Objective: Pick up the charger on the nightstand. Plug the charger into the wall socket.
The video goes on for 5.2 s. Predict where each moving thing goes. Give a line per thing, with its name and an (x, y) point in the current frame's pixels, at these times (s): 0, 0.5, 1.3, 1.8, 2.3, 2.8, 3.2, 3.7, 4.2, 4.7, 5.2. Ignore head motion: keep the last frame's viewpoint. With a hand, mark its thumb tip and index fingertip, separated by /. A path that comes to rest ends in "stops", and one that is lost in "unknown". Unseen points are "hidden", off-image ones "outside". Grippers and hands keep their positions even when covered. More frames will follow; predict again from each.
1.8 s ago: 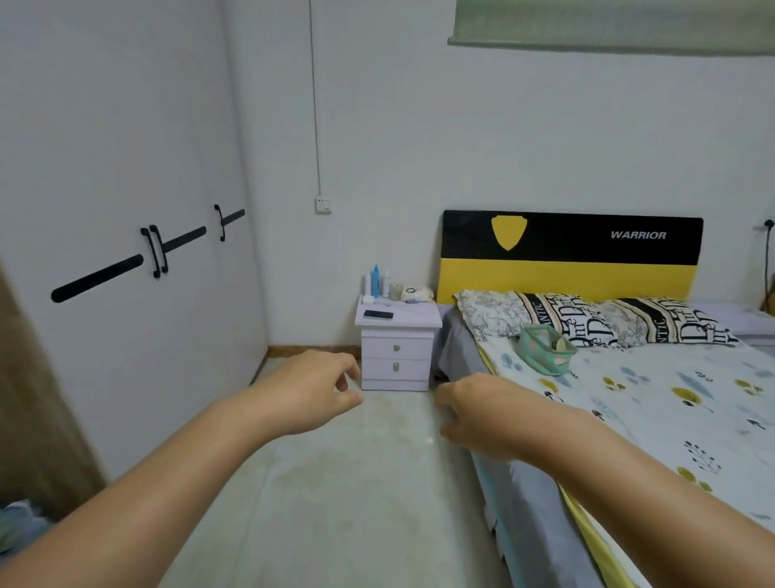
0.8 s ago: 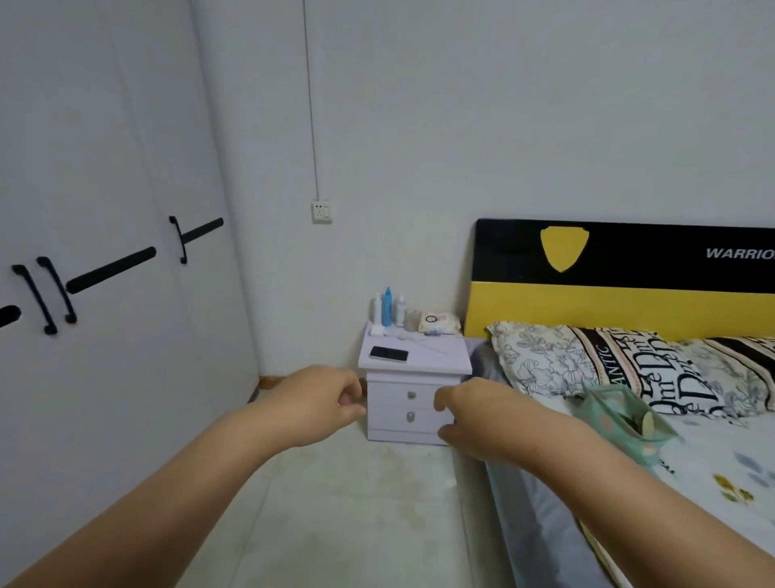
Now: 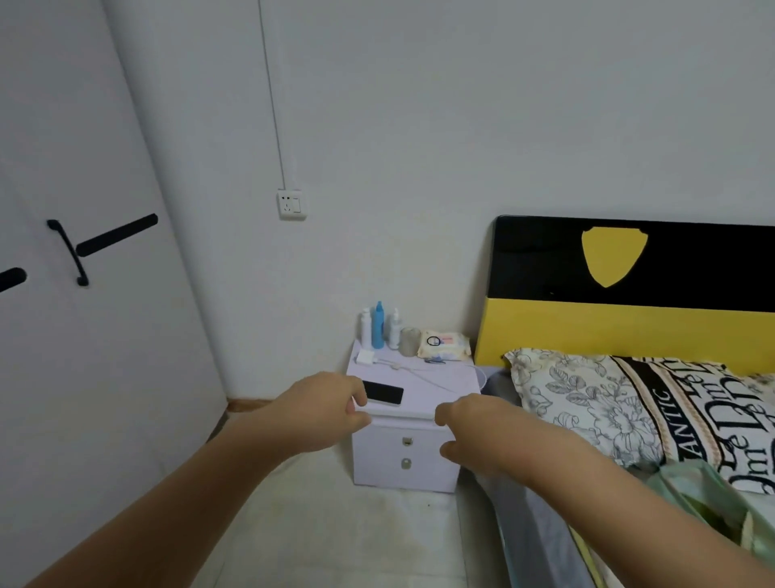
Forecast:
white charger plug: (366, 356) (366, 356) (366, 356) (366, 356) (366, 356) (361, 360) (363, 341) (354, 284) (312, 235) (278, 205) (278, 196)
white charging cable: (421, 375) (421, 375) (421, 375) (421, 375) (421, 375) (421, 375) (416, 361) (380, 323) (332, 275) (284, 250) (277, 242)
left hand: (371, 410)/(367, 402) (360, 342)/(355, 340) (347, 289)/(344, 293) (353, 304)/(350, 309) (347, 338)/(347, 343) (346, 353)/(347, 357) (343, 336)/(343, 339) (333, 287)/(332, 290) (299, 243)/(298, 246) (270, 218)/(270, 221) (276, 203)/(271, 209)
right hand: (442, 436)/(437, 419) (409, 343)/(408, 337) (382, 296)/(382, 297) (389, 311)/(389, 314) (374, 343)/(372, 343) (364, 371)/(368, 358) (362, 346)/(366, 336) (348, 286)/(356, 283) (305, 236)/(314, 239) (274, 210)/(276, 218) (274, 200)/(270, 209)

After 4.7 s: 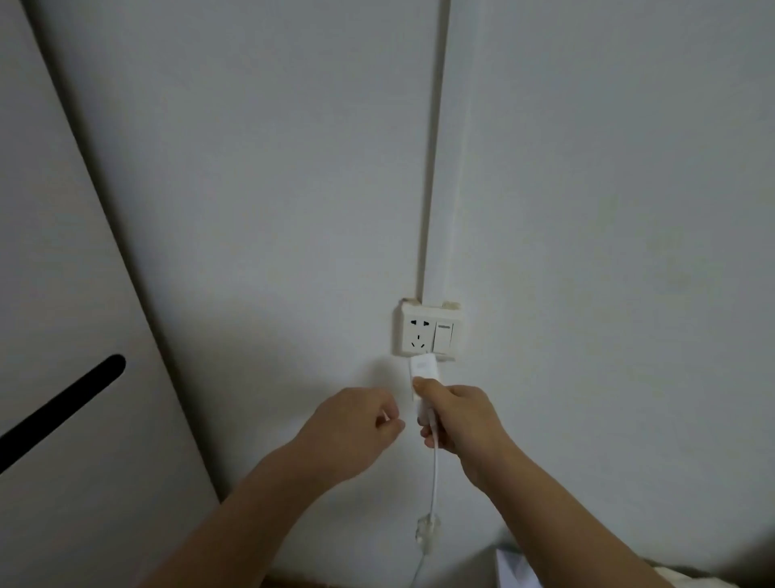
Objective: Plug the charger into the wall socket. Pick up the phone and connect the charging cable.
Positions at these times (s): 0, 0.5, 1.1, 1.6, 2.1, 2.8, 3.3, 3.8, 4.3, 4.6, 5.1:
white charger plug: (424, 370) (414, 330) (420, 330) (419, 323) (418, 327) (414, 347) stops
white charging cable: (434, 497) (405, 449) (421, 447) (404, 443) (405, 470) (387, 517) (387, 517) outside (373, 575) outside outside
left hand: (403, 410)/(399, 410) (411, 354)/(396, 366) (415, 344)/(402, 357) (409, 334)/(395, 346) (409, 333)/(397, 348) (358, 530)/(348, 553) outside outside outside/(397, 563) outside outside
right hand: (414, 383)/(419, 410) (403, 341)/(393, 364) (415, 335)/(394, 359) (410, 326)/(400, 353) (413, 321)/(399, 355) (435, 527)/(427, 520) outside outside outside outside outside

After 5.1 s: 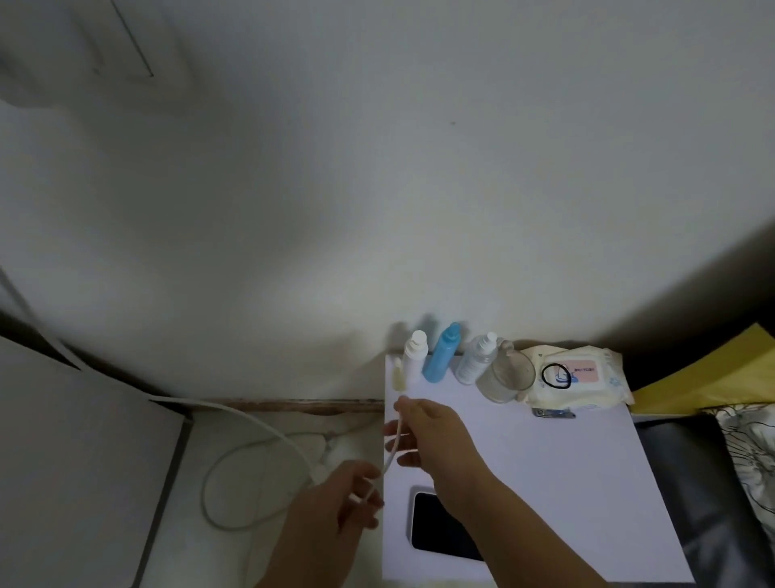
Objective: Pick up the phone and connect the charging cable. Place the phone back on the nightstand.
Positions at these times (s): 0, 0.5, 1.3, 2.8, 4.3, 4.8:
white charging cable: (339, 485) (394, 509) (371, 535) (253, 537) (352, 539) (345, 570)
smartphone with white edges: (444, 526) (444, 526) (448, 525) (474, 272) (437, 302) (448, 339)
left hand: (366, 499)/(380, 488) (390, 379)/(412, 386) (389, 449)/(402, 454) (376, 370)/(387, 396) (367, 340)/(408, 362) (374, 367)/(419, 384)
right hand: (397, 400)/(384, 417) (388, 470)/(378, 476) (459, 548)/(463, 489) (486, 254)/(477, 254) (469, 276)/(435, 270) (502, 339)/(458, 329)

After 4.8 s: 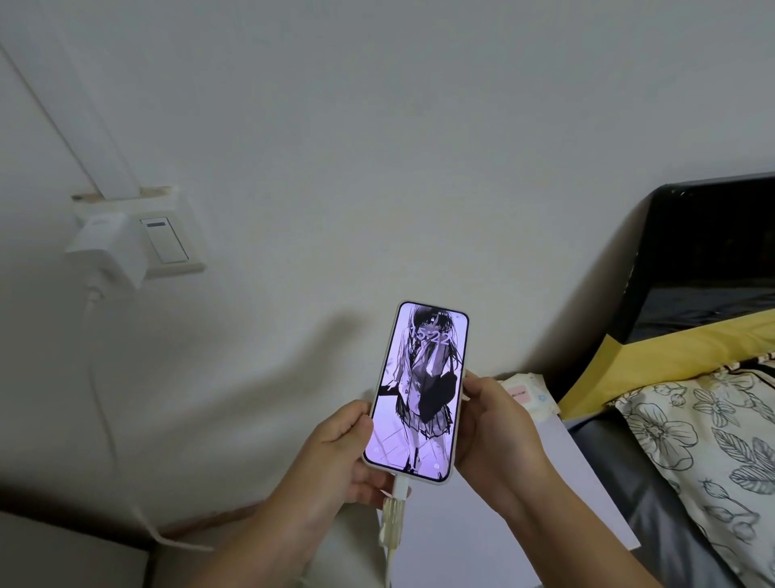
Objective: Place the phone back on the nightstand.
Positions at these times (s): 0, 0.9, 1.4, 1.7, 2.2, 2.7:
white charging cable: (390, 546) (419, 583) outside outside outside (327, 586)
smartphone with white edges: (417, 390) (448, 431) (462, 452) (464, 485) (455, 508) (447, 510)
left hand: (375, 420)/(406, 422) (407, 449)/(425, 410) (422, 470)/(432, 438) (426, 493)/(441, 467) (420, 506)/(436, 503) (411, 503)/(417, 506)
right hand: (446, 383)/(421, 383) (475, 423)/(453, 412) (491, 444)/(460, 431) (488, 483)/(482, 502) (470, 518)/(463, 521) (457, 521)/(456, 529)

